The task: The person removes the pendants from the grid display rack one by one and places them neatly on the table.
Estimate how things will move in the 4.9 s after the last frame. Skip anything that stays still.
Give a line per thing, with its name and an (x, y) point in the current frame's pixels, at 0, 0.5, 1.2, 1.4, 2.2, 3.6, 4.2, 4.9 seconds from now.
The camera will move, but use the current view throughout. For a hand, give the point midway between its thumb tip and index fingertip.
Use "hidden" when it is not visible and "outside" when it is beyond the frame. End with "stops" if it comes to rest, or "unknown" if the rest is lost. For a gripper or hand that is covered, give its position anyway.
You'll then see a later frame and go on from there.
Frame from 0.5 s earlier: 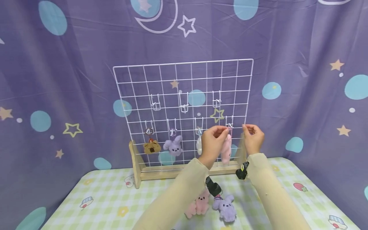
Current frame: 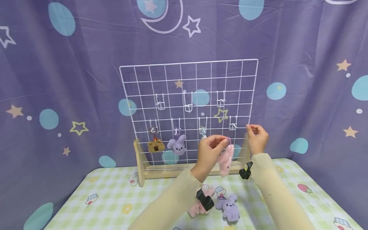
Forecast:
pink plush bunny pendant: (226, 160) (205, 179) (175, 193) (172, 199) (181, 210) (169, 205) stops
left hand: (224, 140) (204, 156) (173, 174) (169, 178) (178, 187) (158, 183) (153, 166) (147, 138)

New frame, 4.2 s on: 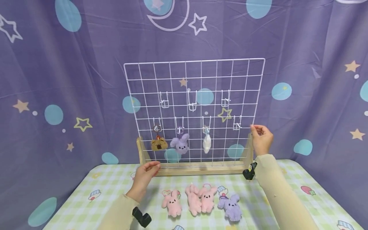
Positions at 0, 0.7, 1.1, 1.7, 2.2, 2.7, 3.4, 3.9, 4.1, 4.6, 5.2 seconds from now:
brown plush capybara pendant: (159, 144) (159, 144) (159, 144) (159, 144) (160, 143) (158, 146) (167, 171) (176, 194) (174, 203) (179, 229) (188, 227)
left hand: (155, 164) (150, 137) (148, 131) (150, 128) (150, 127) (148, 129) (156, 154) (165, 176) (166, 185) (173, 211) (179, 209)

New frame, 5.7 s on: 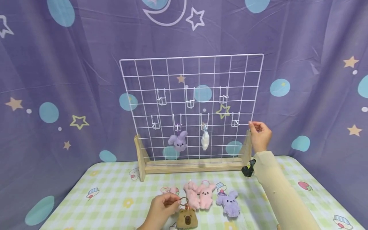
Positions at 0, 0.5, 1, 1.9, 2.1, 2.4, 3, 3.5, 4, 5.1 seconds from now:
purple plush bunny head pendant: (179, 142) (179, 142) (179, 142) (179, 142) (179, 142) (179, 142) (179, 142) (180, 142) (179, 140) (186, 163)
left hand: (177, 200) (173, 194) (166, 168) (167, 143) (168, 137) (169, 132) (170, 127) (170, 126) (167, 126) (175, 148)

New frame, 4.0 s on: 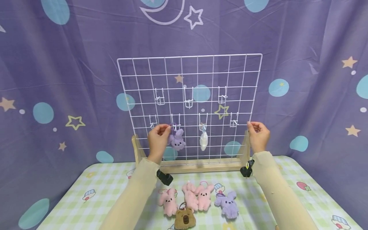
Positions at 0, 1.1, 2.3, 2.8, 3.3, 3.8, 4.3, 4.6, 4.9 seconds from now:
purple plush bunny head pendant: (177, 141) (184, 164) (205, 227) (209, 227) (214, 228) stops
left hand: (165, 127) (173, 148) (196, 213) (200, 227) (206, 216) (205, 214) (202, 205) (200, 190) (196, 170)

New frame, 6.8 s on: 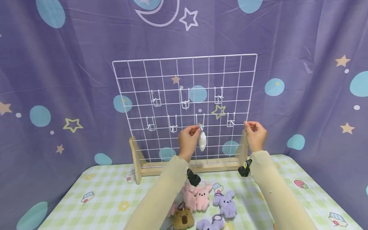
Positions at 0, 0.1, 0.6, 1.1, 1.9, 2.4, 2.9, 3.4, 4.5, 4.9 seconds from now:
white plush bear pendant: (202, 141) (201, 141) (202, 142) (201, 143) (203, 147) (202, 154) (192, 171) (174, 191) (146, 219) (146, 216)
left hand: (196, 128) (196, 128) (196, 129) (195, 130) (197, 132) (196, 140) (186, 157) (166, 176) (139, 202) (138, 199)

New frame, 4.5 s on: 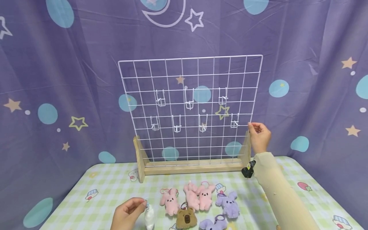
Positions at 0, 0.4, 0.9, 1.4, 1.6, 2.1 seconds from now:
white plush bear pendant: (149, 217) (149, 214) (154, 211) (155, 206) stops
left hand: (143, 201) (141, 198) (144, 194) (145, 190) (144, 189) (143, 187)

